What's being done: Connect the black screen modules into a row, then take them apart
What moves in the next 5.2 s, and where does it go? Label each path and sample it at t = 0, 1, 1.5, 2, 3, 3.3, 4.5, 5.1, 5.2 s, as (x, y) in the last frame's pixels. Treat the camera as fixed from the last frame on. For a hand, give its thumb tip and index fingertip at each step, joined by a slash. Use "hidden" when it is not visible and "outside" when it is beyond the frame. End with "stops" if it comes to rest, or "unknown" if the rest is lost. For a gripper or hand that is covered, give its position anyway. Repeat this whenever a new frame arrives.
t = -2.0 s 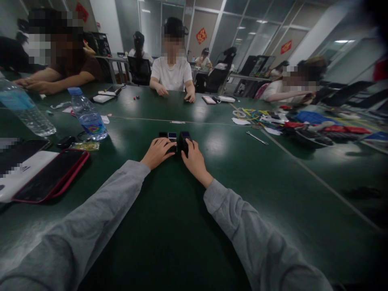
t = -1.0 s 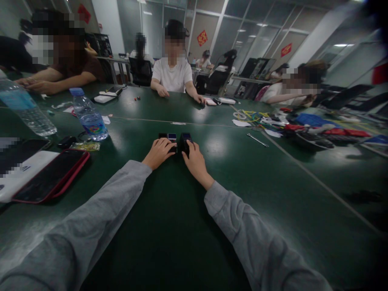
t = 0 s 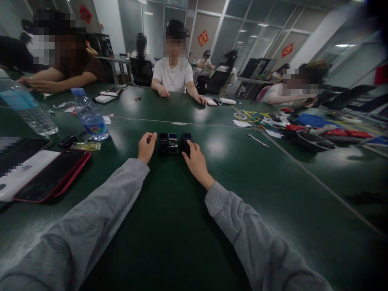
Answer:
black plastic case: (186, 143) (188, 141) (200, 140) (197, 143) (195, 139) (196, 144) stops
left hand: (156, 134)/(155, 140) (163, 142)/(153, 147) stops
right hand: (185, 152)/(188, 141) (188, 150)/(191, 138) (199, 149)/(203, 138) (197, 150)/(200, 140) (186, 152)/(187, 142) (196, 146)/(196, 141) (197, 145)/(199, 141) (195, 148)/(199, 141) (195, 148)/(199, 141)

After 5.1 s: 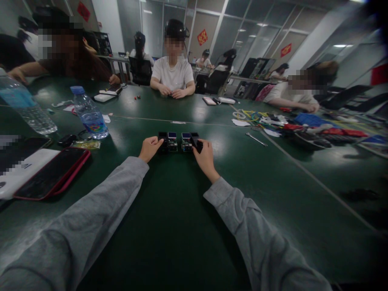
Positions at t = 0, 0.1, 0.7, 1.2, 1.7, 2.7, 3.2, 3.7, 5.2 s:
right hand: (195, 147)/(198, 140) (194, 146)/(198, 140) (190, 145)/(195, 139) (186, 150)/(185, 144) (185, 151)/(184, 144) (184, 152)/(183, 142) (185, 151)/(185, 140) (187, 153)/(192, 138) (187, 153)/(190, 140)

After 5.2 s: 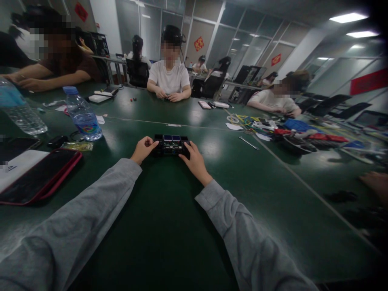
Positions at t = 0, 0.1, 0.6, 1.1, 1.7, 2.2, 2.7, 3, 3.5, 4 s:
black plastic case: (186, 146) (185, 147) (187, 146) (192, 145) (190, 147) (235, 174) (331, 232) stops
circuit board module with small screen: (177, 145) (177, 145) (176, 145) (176, 145) (176, 145) (176, 145) (176, 145) (175, 144) (185, 152) (183, 153)
right hand: (181, 155)/(184, 143) (181, 155)/(184, 143) (185, 153)/(188, 142) (190, 148)/(197, 142) (190, 151)/(196, 145) unknown

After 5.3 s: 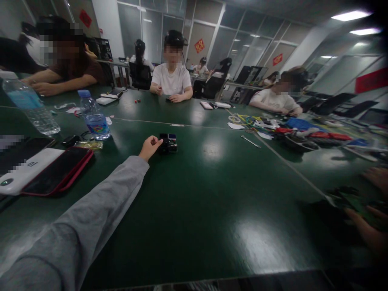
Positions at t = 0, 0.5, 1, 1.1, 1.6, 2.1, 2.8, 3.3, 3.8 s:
black plastic case: (327, 220) (307, 201) (294, 188) (249, 168) (193, 144) (195, 147) stops
circuit board module with small screen: (172, 143) (172, 143) (172, 143) (172, 143) (172, 143) (173, 141) (182, 155) (237, 179) (335, 222)
circuit board module with small screen: hidden hidden (303, 184) (254, 163) (194, 142) stops
left hand: (163, 141)/(157, 143) (162, 140)/(157, 144) (162, 140)/(157, 144) (162, 141)/(157, 144) (163, 141)/(157, 144) (162, 141)/(158, 143) (163, 143)/(162, 135) (161, 140)/(163, 138) (162, 140)/(163, 138)

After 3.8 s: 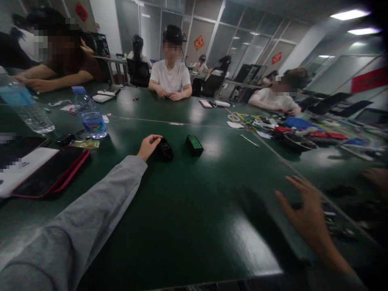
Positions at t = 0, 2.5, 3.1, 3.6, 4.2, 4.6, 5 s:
black plastic case: (164, 149) hidden (172, 147) (172, 146) (168, 141) stops
black plastic case: (194, 146) (194, 146) (194, 146) (191, 144) (188, 145) (184, 144) (183, 144)
circuit board module with small screen: (195, 142) (195, 142) (195, 142) (192, 141) (189, 142) (185, 141) (184, 140)
left hand: (160, 140)/(161, 137) (162, 137)/(162, 139) (168, 144)/(166, 137) (176, 159)/(178, 147) (171, 152)/(173, 142) (173, 154)/(172, 137) (173, 152)/(174, 136)

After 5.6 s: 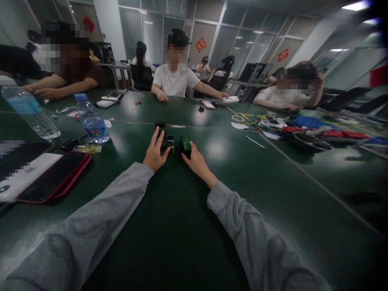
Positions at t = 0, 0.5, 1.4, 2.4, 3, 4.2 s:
black plastic case: (161, 136) (158, 145) (157, 144) stops
black plastic case: (186, 148) (188, 147) (186, 147) (183, 145) (180, 146) (200, 144)
left hand: (169, 149)/(165, 131) (163, 153)/(161, 139) (162, 151)/(161, 139) (163, 151)/(161, 139) (162, 151)/(161, 140) (169, 155)/(173, 148)
right hand: (183, 154)/(189, 141) (185, 154)/(192, 142) (190, 156)/(190, 141) (187, 153)/(184, 140) (182, 154)/(181, 141) (198, 148)/(203, 140)

